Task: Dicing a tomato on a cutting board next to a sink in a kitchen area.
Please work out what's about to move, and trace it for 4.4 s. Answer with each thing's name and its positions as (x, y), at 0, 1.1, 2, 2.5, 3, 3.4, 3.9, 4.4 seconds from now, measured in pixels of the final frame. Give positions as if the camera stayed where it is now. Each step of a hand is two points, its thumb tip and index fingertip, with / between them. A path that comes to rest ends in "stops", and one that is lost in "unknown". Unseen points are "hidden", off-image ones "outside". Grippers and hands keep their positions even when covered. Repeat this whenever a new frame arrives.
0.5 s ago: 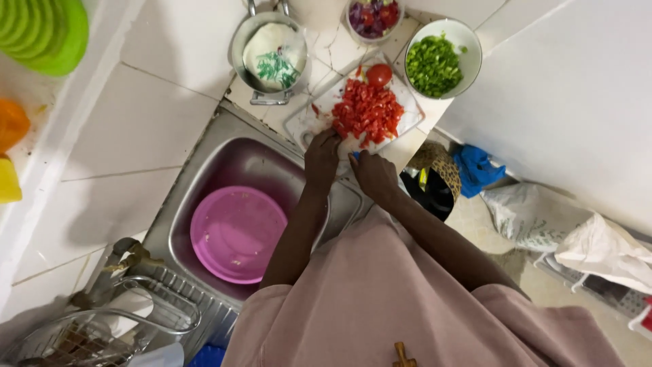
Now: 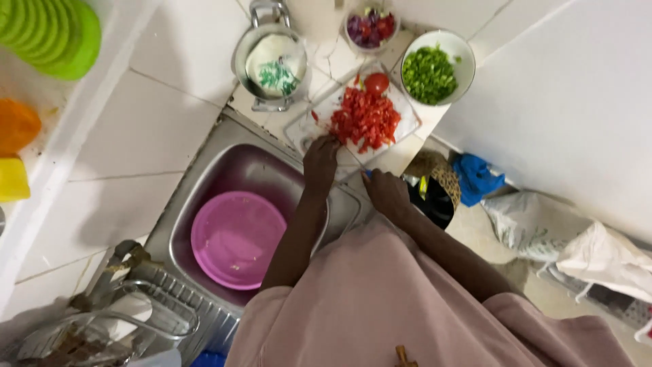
knife with blue handle: (356, 161) (356, 165) (369, 152) (355, 147) (369, 164) (344, 167) (357, 152) (365, 138)
red tomato half: (377, 83) (377, 83) (377, 83) (377, 83) (354, 94) (332, 106) (321, 133) (329, 132)
left hand: (340, 144)/(338, 143) (335, 142)/(336, 143) (327, 122)/(334, 115) (322, 141)/(318, 135) (373, 84)/(379, 71) (342, 117)/(331, 93) (332, 140)/(315, 125) (338, 140)/(324, 124)
right hand: (359, 171)/(377, 185) (361, 173)/(373, 187) (372, 164)/(378, 185) (365, 159)/(368, 182) (380, 178)/(382, 197) (355, 177)/(363, 188) (369, 170)/(379, 179) (373, 155)/(388, 161)

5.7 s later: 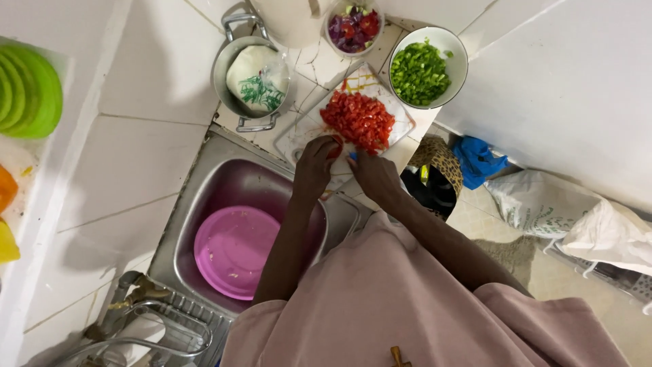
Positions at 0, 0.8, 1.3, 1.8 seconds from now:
knife with blue handle: (346, 149) (365, 162) (346, 151) (362, 168)
right hand: (346, 158)/(361, 165) (368, 178)/(386, 187) (348, 162)/(365, 177) (364, 181)/(382, 192)

